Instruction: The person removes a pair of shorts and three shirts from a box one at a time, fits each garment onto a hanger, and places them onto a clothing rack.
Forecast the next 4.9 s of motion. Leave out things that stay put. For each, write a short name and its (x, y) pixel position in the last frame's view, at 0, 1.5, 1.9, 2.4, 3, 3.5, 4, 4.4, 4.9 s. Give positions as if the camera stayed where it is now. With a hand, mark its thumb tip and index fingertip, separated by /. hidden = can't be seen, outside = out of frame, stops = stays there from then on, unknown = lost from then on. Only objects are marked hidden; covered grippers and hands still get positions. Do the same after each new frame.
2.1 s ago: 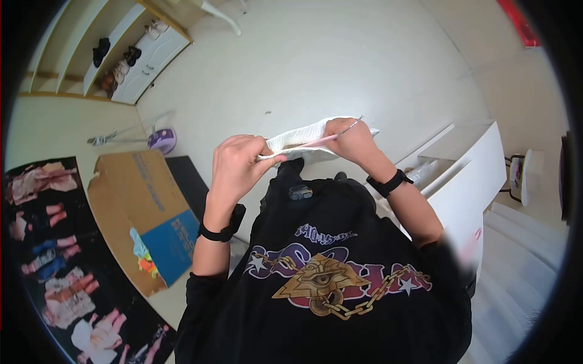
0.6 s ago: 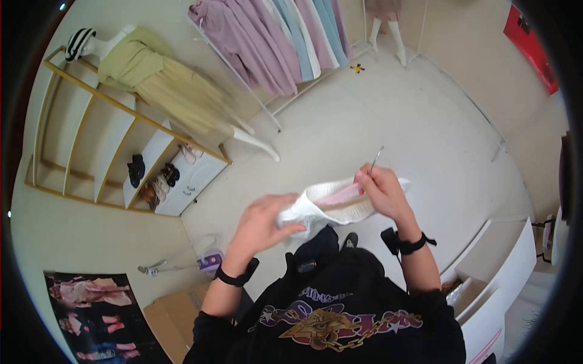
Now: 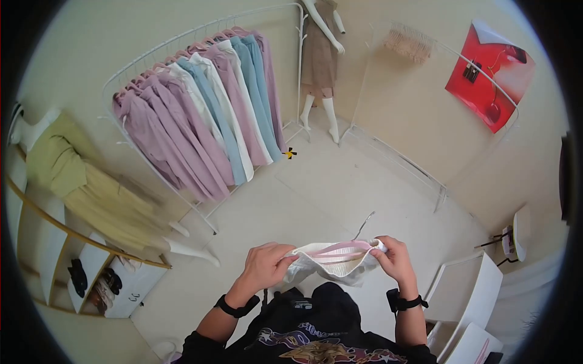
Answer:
white shorts: (332, 266) (312, 89) (285, 69) (261, 64) (253, 65) (251, 66) (244, 72) (251, 76) (251, 76)
pink plastic hanger: (342, 248) (306, 55) (273, 42) (254, 34) (239, 33) (237, 35) (234, 35) (236, 35) hidden
left hand: (294, 258)/(294, 252) (292, 60)/(290, 60) (270, 44)/(266, 45) (268, 30)/(262, 31) (263, 31)/(257, 31) (260, 31)/(255, 32) (271, 44)/(266, 46) (292, 82)/(292, 88) (352, 129)/(352, 135)
right hand: (372, 251)/(374, 243) (343, 78)/(342, 73) (299, 61)/(293, 57) (282, 57)/(276, 56) (282, 56)/(275, 56) (286, 57)/(280, 56) (289, 59)/(284, 60) (294, 67)/(290, 68) (321, 102)/(320, 106)

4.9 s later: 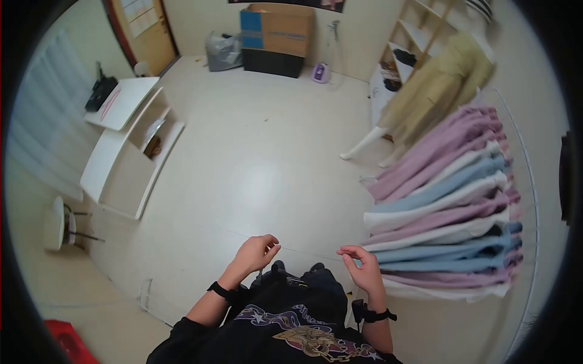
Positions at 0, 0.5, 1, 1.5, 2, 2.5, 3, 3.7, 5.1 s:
left hand: (280, 247)/(276, 245) (227, 191)/(227, 193) (221, 123)/(220, 127) (235, 58)/(235, 61) (228, 48)/(226, 50) (238, 28)/(237, 30) (261, 12)/(261, 11) (263, 13)/(263, 13) (262, 14)/(261, 15)
right hand: (345, 258)/(342, 252) (284, 148)/(282, 146) (269, 89)/(267, 88) (272, 56)/(274, 57) (267, 38)/(268, 39) (265, 19)/(265, 20) (282, 9)/(282, 9) (289, 24)/(291, 26) (275, 19)/(275, 21)

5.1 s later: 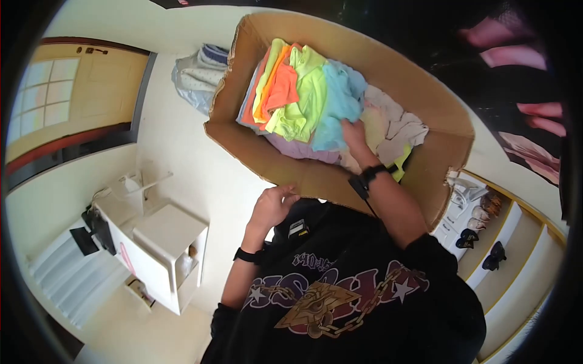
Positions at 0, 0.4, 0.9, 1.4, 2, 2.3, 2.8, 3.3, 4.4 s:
turquoise T-shirt: (337, 107) (430, 146) (298, 157) (299, 181) (272, 305) (277, 334) (272, 363) outside outside
left hand: (295, 197)/(292, 187) (297, 193)/(294, 186) (292, 165)/(296, 145) (282, 194)/(258, 160) (298, 311)/(257, 295) (276, 336)/(259, 320) outside/(284, 359) outside outside
right hand: (342, 119)/(342, 116) (442, 167)/(446, 144) (337, 205)/(339, 170) (345, 193)/(333, 171) (281, 309)/(253, 290) (268, 336)/(251, 328) (239, 357)/(232, 351) outside outside

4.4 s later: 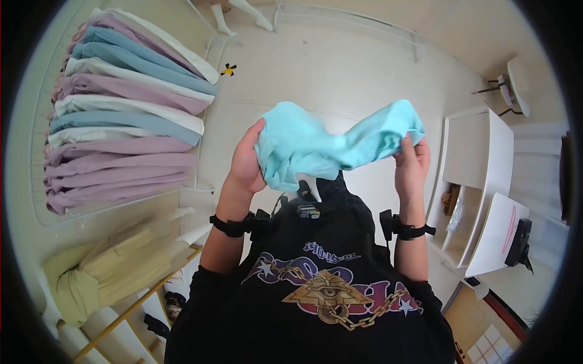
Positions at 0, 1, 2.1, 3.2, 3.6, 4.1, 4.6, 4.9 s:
turquoise T-shirt: (332, 146) outside outside outside outside outside outside outside
left hand: (262, 120)/(293, 118) outside outside outside outside outside outside outside
right hand: (395, 138)/(393, 129) outside outside unknown

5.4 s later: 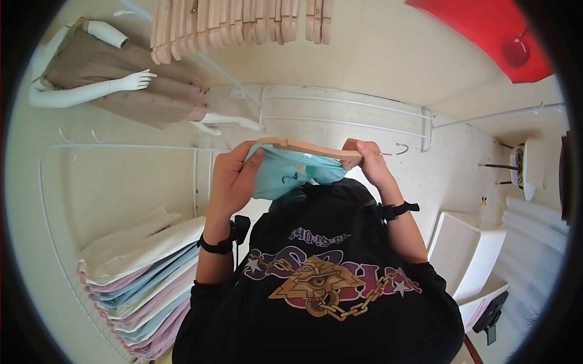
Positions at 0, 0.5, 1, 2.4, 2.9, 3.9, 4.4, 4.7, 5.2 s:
turquoise T-shirt: (291, 173) (304, 162) (294, 150) (308, 154) (314, 154) (317, 144) (350, 167) (353, 171) (381, 157)
wooden hanger: (342, 155) (354, 153) (349, 162) (352, 163) (361, 155) (366, 137) (372, 164) (386, 156) (418, 132)
left hand: (261, 150)/(266, 146) (253, 137)/(260, 136) (246, 132)/(251, 132) (265, 139)/(269, 137) (287, 140)/(290, 134) (274, 124)/(272, 109) (325, 153)/(332, 146) (341, 157)/(344, 148) (375, 129)/(373, 120)
right hand: (358, 139)/(348, 163) (375, 138)/(368, 160) (364, 150)/(365, 163) (374, 159)/(375, 169) (367, 149)/(374, 159) (377, 132)/(371, 132) (365, 166)/(365, 159) (379, 164)/(381, 155) (434, 181)/(445, 153)

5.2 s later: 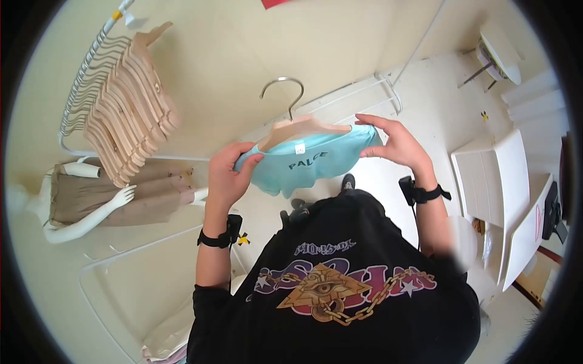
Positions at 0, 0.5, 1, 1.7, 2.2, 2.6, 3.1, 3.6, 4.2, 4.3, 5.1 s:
turquoise T-shirt: (308, 162) (341, 129) (354, 89) (408, 30) (419, 6) (428, 12) (411, 8) stops
wooden hanger: (299, 128) (311, 92) (356, 33) outside outside outside stops
wooden hanger: (165, 116) (165, 116) (165, 116) (165, 116) (165, 116) (165, 116) (165, 116) (165, 116) (159, 44) (182, 39) (490, 202)
left hand: (258, 155)/(255, 149) (277, 116)/(273, 110) (312, 44)/(310, 38) (305, 92)/(302, 80) (288, 96)/(284, 89) (285, 94)/(281, 89) unknown
right hand: (362, 154)/(358, 119) (415, 122)/(412, 111) (396, 55)/(395, 33) outside outside outside (304, 65)/(301, 65) (173, 104)/(177, 101) (170, 88)/(182, 80) (214, 85)/(227, 74) (474, 250)/(467, 252)

